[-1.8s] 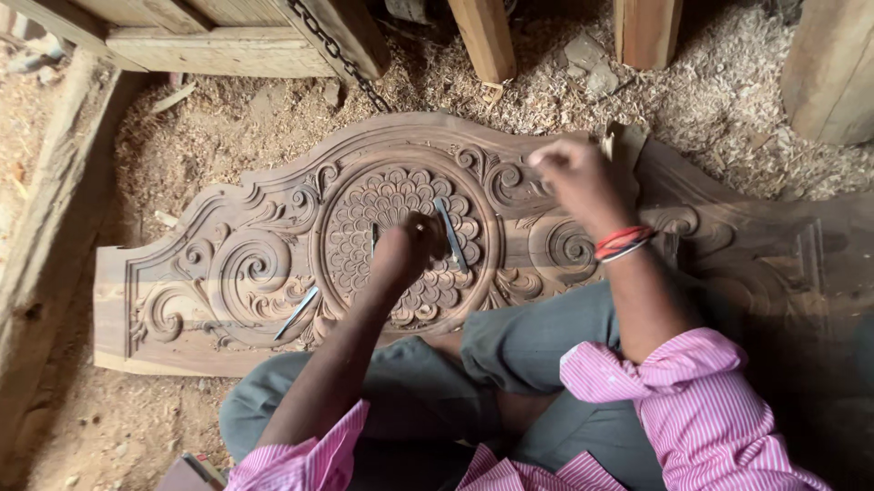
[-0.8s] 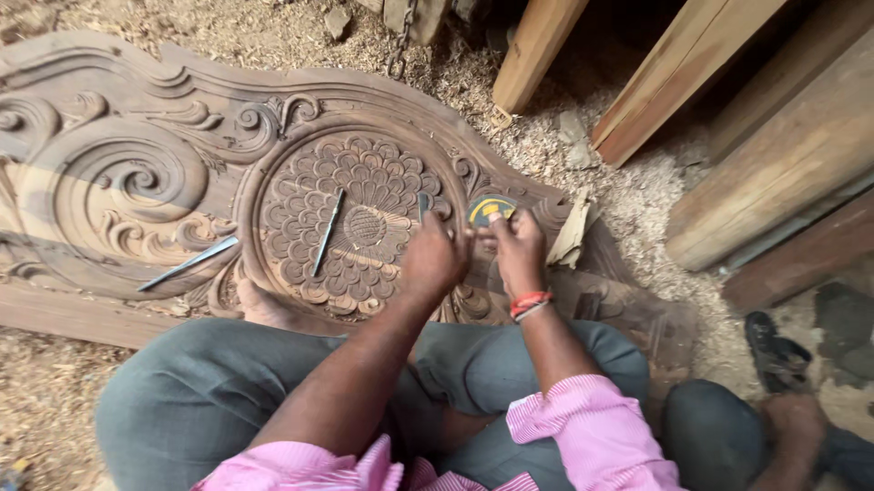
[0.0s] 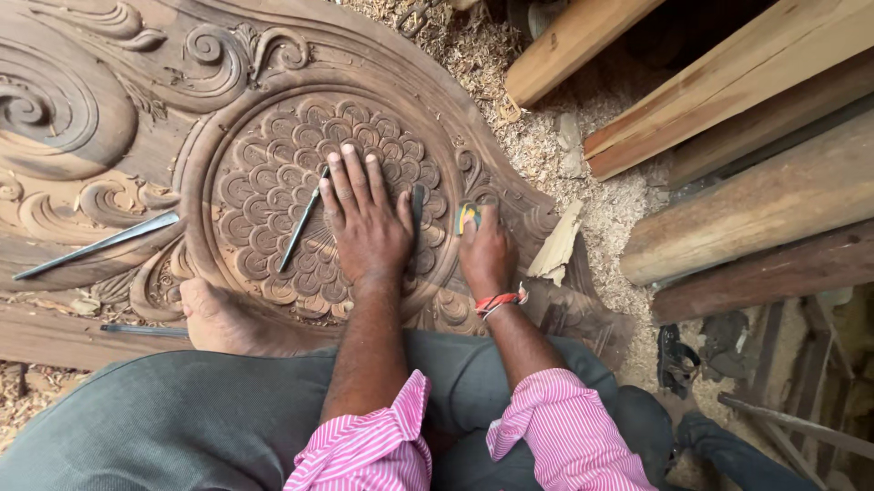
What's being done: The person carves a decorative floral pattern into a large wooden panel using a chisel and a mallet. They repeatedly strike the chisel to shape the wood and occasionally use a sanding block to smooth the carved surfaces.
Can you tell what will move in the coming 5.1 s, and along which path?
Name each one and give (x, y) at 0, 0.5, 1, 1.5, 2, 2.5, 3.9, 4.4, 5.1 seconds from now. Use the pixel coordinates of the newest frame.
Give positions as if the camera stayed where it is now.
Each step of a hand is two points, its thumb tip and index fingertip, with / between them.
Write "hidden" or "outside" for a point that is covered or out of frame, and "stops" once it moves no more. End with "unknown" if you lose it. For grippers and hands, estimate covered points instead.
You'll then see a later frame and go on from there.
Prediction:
green and yellow abrasive disc piece: (467, 217) (469, 186) hidden hidden hidden hidden (544, 267) (573, 287) (491, 224)
left hand: (406, 190)/(366, 153) (409, 189)/(368, 152) (405, 192)/(365, 155) (403, 187)/(364, 150) (402, 189)/(363, 152) (407, 186)/(367, 149) (418, 260)/(399, 224) (425, 265)/(412, 242) (441, 245)/(422, 202)
right hand: (466, 220)/(481, 212) (462, 190)/(472, 185) (420, 107)/(420, 100) (437, 130)/(441, 118) (434, 125)/(438, 128) (369, 84)/(374, 77) (542, 270)/(540, 263) (575, 282)/(576, 276) (496, 218)/(503, 211)

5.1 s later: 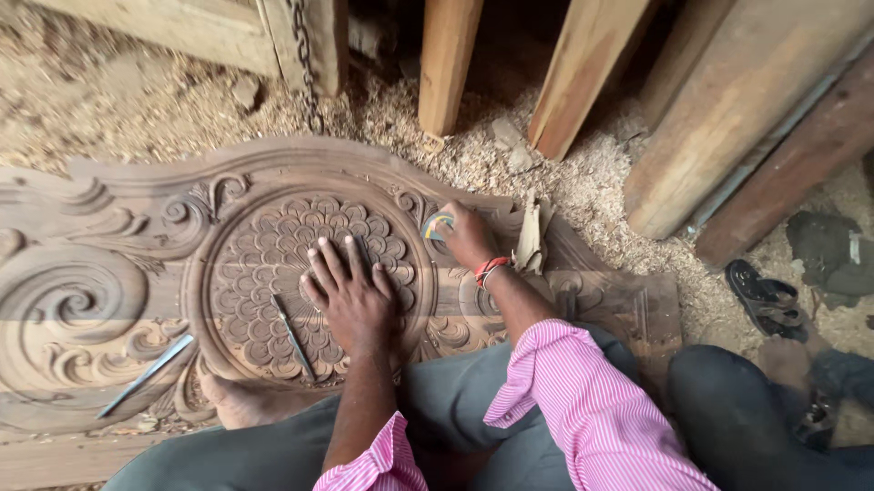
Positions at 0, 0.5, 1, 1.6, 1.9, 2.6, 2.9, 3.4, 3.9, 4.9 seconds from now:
green and yellow abrasive disc piece: (438, 225) (451, 212) (444, 215) (439, 209) (440, 221) (443, 212) (445, 215) (441, 217) (465, 222) (453, 296)
left hand: (378, 264)/(347, 235) (371, 263)/(340, 235) (373, 261)/(341, 232) (375, 261)/(343, 232) (374, 260)/(343, 232) (374, 262)/(341, 234) (373, 262)/(340, 234) (371, 262)/(337, 234) (373, 263)/(339, 235) (349, 271)/(314, 245)
right hand: (439, 219)/(445, 209) (447, 218)/(451, 211) (444, 217)/(451, 208) (439, 210)/(447, 204) (447, 206)/(454, 205) (450, 204)/(458, 201) (448, 202)/(453, 203) (447, 203)/(453, 201) (463, 214)/(470, 211) (457, 290)/(456, 273)

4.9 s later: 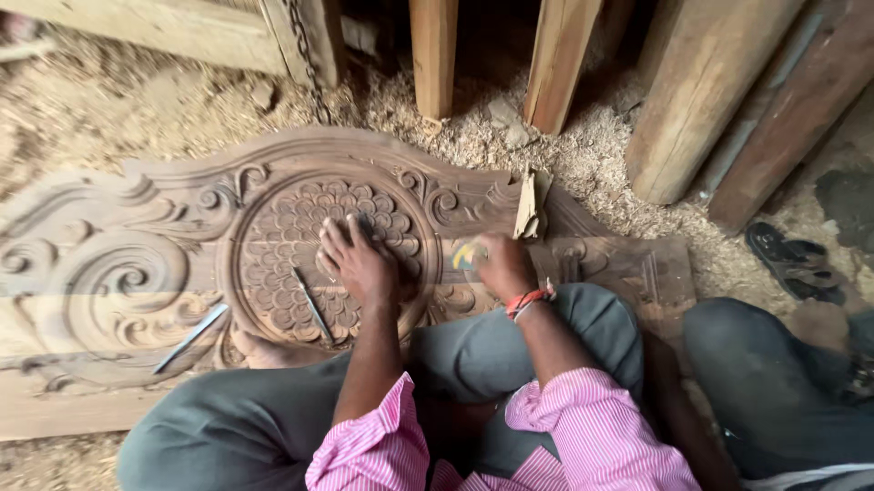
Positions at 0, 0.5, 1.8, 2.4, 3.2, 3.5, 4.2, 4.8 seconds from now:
green and yellow abrasive disc piece: (468, 256) (419, 238) (333, 236) (325, 226) stops
thin dark metal chisel: (313, 304) (313, 304) (313, 304) (392, 244) hidden hidden (391, 262) (390, 266)
left hand: (375, 234)/(346, 212) (429, 244)/(418, 242) (347, 270)/(345, 274) (391, 256)/(387, 256) (386, 275)/(383, 276) (391, 278)/(384, 277) stops
right hand: (470, 250)/(470, 235) (497, 230)/(489, 220) (460, 237)/(458, 215) (446, 245)/(445, 223) (435, 250)/(432, 228) (432, 253)/(429, 231) stops

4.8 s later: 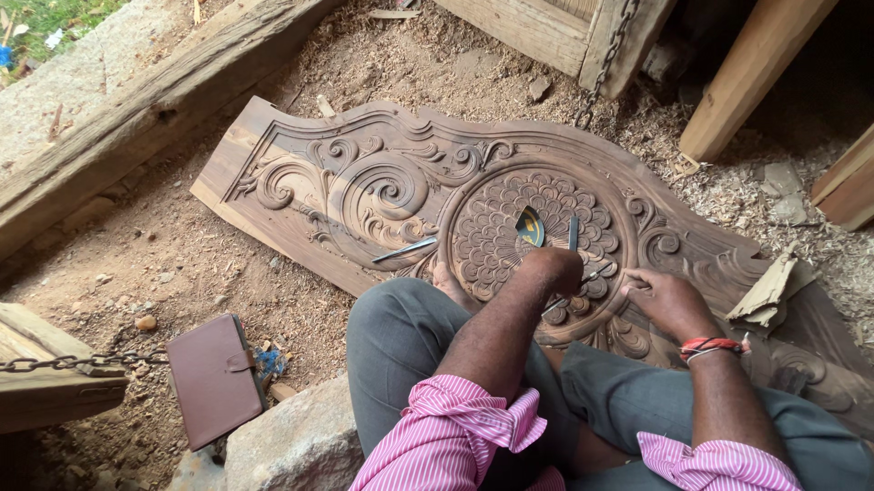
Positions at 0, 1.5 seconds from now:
left hand: (569, 295)/(563, 291) (585, 285)/(585, 281)
right hand: (622, 289)/(627, 271) (769, 286)/(776, 285)

